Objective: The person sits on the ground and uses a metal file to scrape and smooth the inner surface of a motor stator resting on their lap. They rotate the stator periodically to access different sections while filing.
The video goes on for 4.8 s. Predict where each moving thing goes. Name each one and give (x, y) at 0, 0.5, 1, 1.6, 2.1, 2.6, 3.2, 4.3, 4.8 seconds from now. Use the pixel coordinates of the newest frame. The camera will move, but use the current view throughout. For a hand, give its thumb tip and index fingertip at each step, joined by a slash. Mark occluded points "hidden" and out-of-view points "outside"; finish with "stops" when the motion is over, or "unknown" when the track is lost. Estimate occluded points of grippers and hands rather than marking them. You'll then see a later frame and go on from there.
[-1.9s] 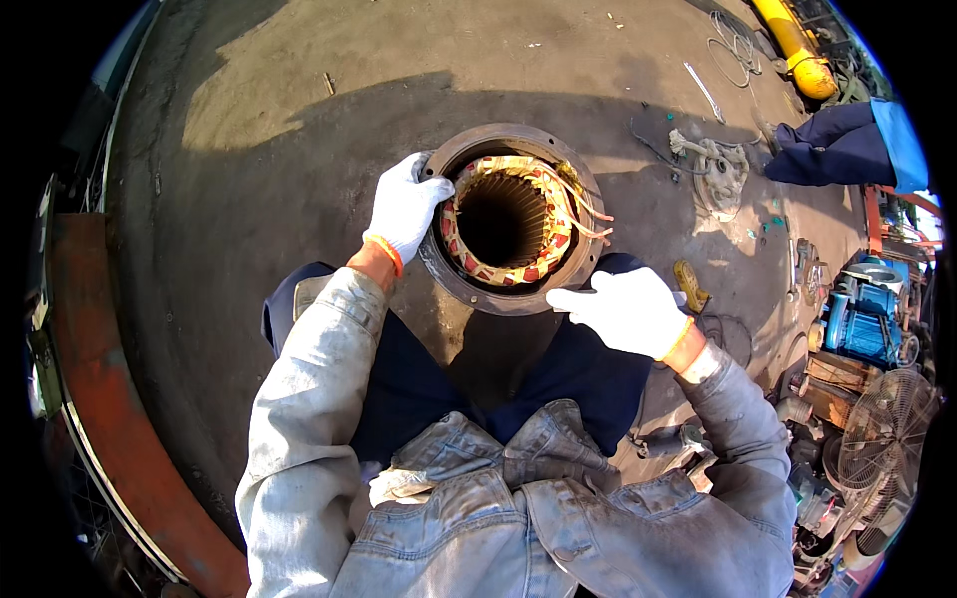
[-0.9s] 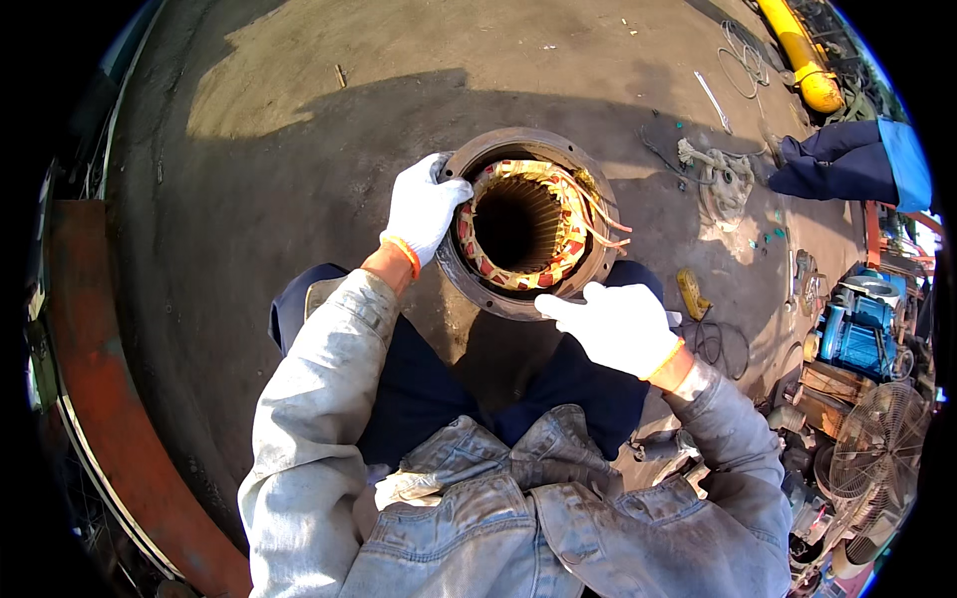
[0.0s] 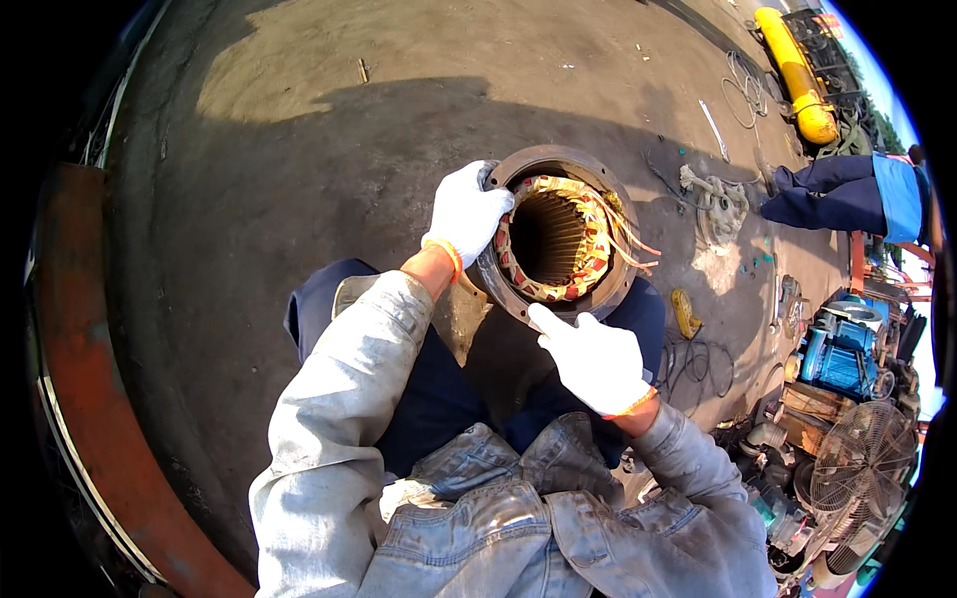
flat metal file: (583, 341) (531, 316) (607, 335) (597, 313) (593, 335) (594, 308) (595, 291) (608, 261) (608, 212)
left hand: (500, 192)/(499, 168) (496, 196)/(497, 172) (483, 193)/(473, 166) (561, 353)/(597, 313) (568, 360)/(600, 319) (587, 375)/(626, 348) (600, 362)/(630, 334) (628, 326)/(649, 298) (630, 285)/(648, 255)
right hand: (538, 339)/(528, 304) (497, 316)/(472, 284) (598, 357)/(605, 314) (596, 336)/(604, 296) (586, 377)/(587, 344) (586, 375)/(577, 366) (596, 362)/(592, 343) (625, 326)/(615, 320) (621, 297)/(617, 288)

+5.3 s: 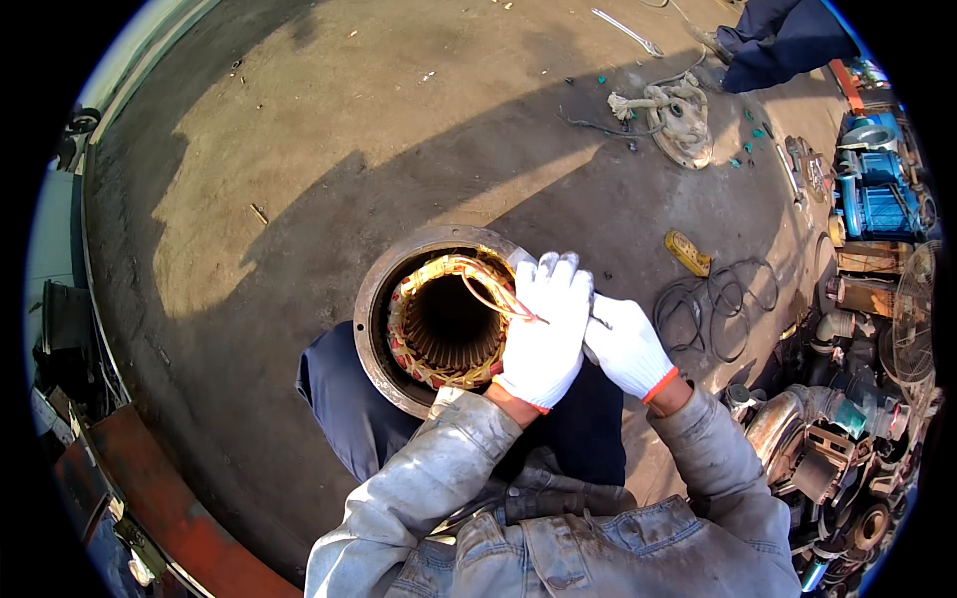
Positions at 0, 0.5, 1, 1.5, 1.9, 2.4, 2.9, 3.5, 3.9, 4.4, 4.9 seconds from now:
flat metal file: (523, 263) (533, 274) (492, 228) (605, 334) (605, 385) (556, 398) (530, 389) (532, 365) (533, 354) (542, 337) (540, 331)
left hand: (578, 311)/(581, 273) (584, 328)/(590, 292) (555, 284)/(553, 238) (577, 403)/(588, 379) (564, 444)/(570, 425) (529, 458)/(557, 443) (542, 469)/(576, 457) (548, 446)/(566, 444) (552, 429)/(575, 426) (564, 415)/(581, 408) (558, 413)/(583, 404)
right hand: (572, 319)/(568, 314) (576, 337)/(570, 326) (547, 284)/(536, 272) (608, 380)/(612, 342) (594, 446)/(611, 403) (541, 462)/(557, 422) (521, 465)/(511, 479) (525, 439)/(519, 441) (531, 425)/(525, 425) (541, 410)/(536, 414) (541, 412)/(537, 417)

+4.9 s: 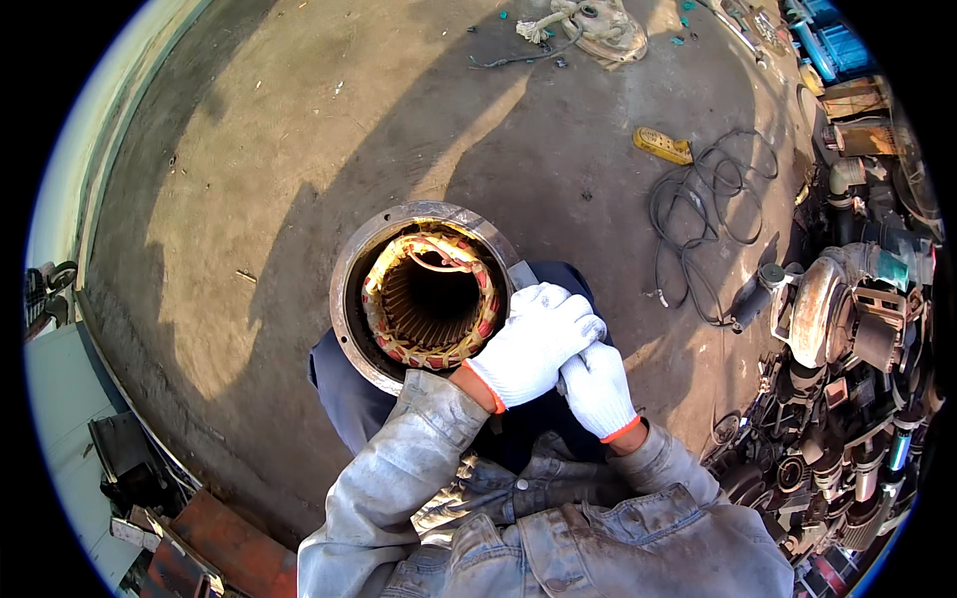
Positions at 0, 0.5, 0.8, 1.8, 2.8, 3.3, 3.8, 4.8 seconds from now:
flat metal file: (523, 278) (523, 272) (523, 274) (493, 234) (613, 251) (555, 284) (545, 388) (523, 282)
left hand: (570, 354)/(593, 337) (577, 343)/(594, 331) (583, 340)/(597, 325) (562, 288)/(578, 274) (591, 442)/(589, 411) (515, 417)/(527, 389) (509, 400)/(530, 370) (509, 373)/(536, 317)
right hand: (555, 359)/(554, 365) (556, 345)/(554, 351) (559, 340)/(556, 343) (547, 297)/(548, 293) (617, 286)/(613, 258) (565, 332)/(566, 289) (537, 445)/(558, 400) (524, 356)/(535, 326)

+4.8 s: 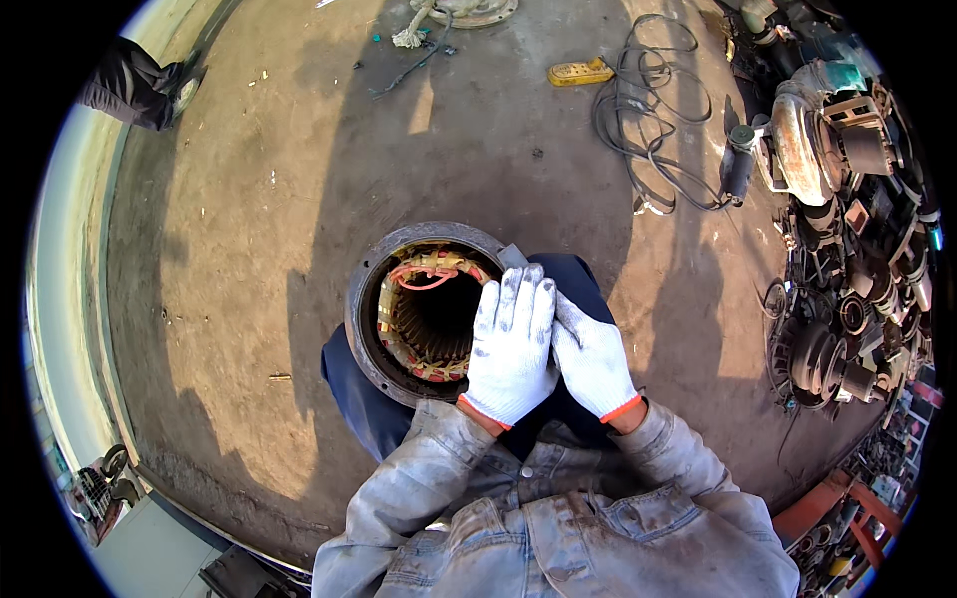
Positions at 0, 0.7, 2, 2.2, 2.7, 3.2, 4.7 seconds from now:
flat metal file: (516, 260) (507, 245) (515, 246) (533, 267) (539, 340) (546, 312) (540, 382)
left hand: (546, 346)/(543, 285) (549, 331)/(535, 266) (550, 340)/(545, 268) (556, 358)/(557, 288) (552, 424)/(556, 369) (560, 393)/(566, 333) (552, 436)/(549, 396)
right hand: (550, 325)/(547, 293) (545, 304)/(538, 275) (546, 307)/(542, 279) (559, 332)/(556, 303) (555, 407)/(555, 375) (564, 368)/(564, 338) (579, 396)/(554, 377)

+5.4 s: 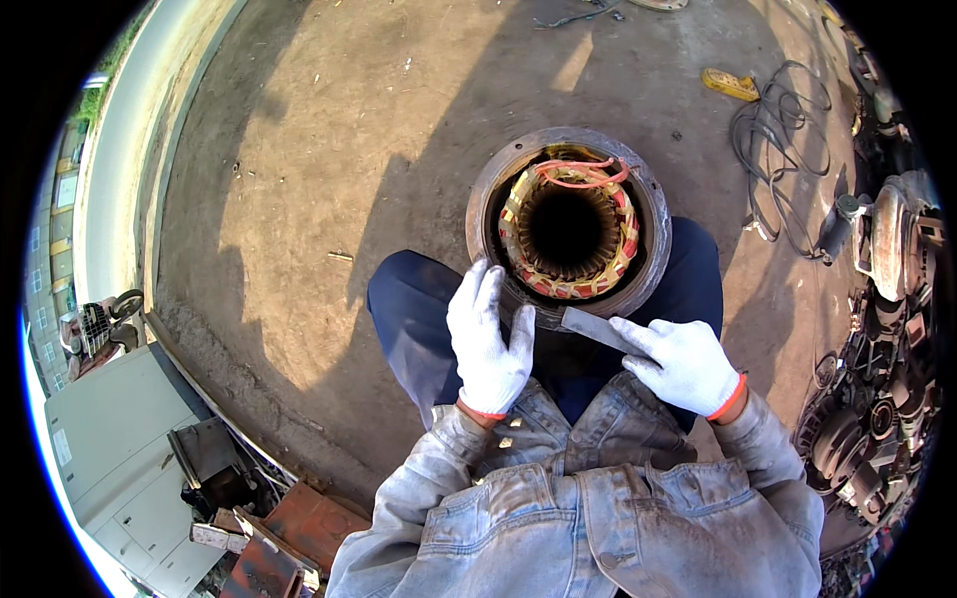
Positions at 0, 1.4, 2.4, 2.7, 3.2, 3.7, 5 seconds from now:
flat metal file: (604, 333) (539, 298) (505, 276) (505, 275) (491, 266) (584, 214) (560, 153)
left hand: (522, 309)/(498, 270) (458, 215)/(477, 207) (453, 216)/(469, 207) (454, 213)/(473, 204) (452, 213)/(476, 208) (468, 216)/(473, 207) (593, 265)/(589, 190)
right hand: (626, 366)/(612, 324) (561, 331)/(551, 290) (523, 322)/(524, 272) (511, 310)/(516, 259) (494, 292)/(496, 246) (581, 256)/(580, 185) (614, 153)/(569, 143)

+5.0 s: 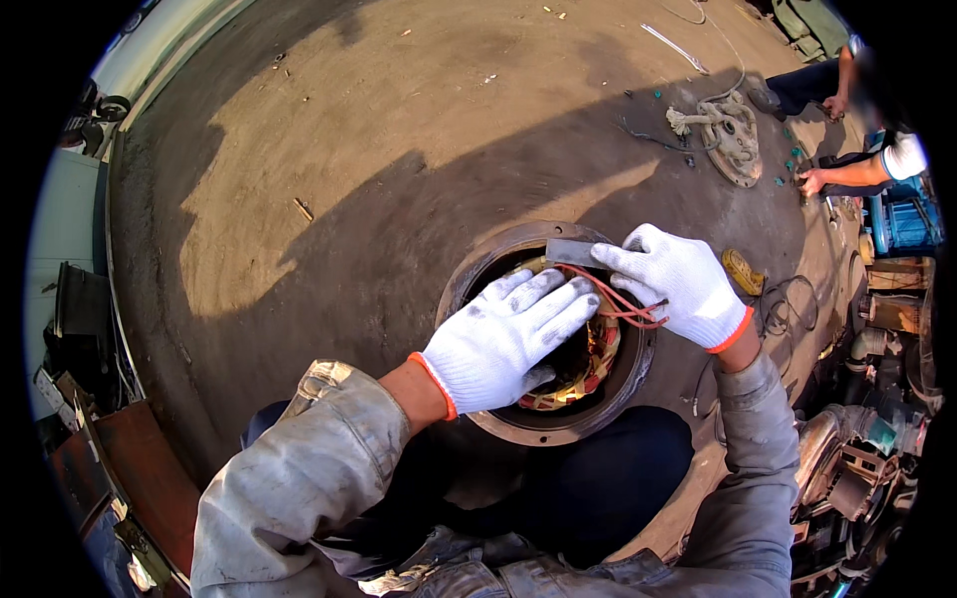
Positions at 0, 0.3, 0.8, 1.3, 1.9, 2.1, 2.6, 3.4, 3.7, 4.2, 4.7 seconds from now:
flat metal file: (580, 254) (560, 247) (514, 261) (532, 251) (510, 273) (513, 263) (503, 286) (492, 296) (489, 289) (494, 305) (543, 246)
left hand: (545, 373)/(588, 305) (553, 357)/(587, 298) (555, 362)/(584, 300) (556, 363)/(586, 305) (553, 354)/(580, 303) (551, 345)/(580, 300) (560, 350)/(584, 306) (558, 357)/(581, 308) (563, 359)/(585, 308) stops
right hand: (628, 284)/(596, 251) (609, 266)/(580, 239) (576, 257)/(543, 245) (577, 250)/(544, 238) (559, 267)/(516, 258) (560, 258)/(522, 245) (553, 280)/(512, 266) (534, 276)/(498, 271) (526, 285)/(495, 280) (539, 289)/(510, 282) (573, 242)/(559, 224)

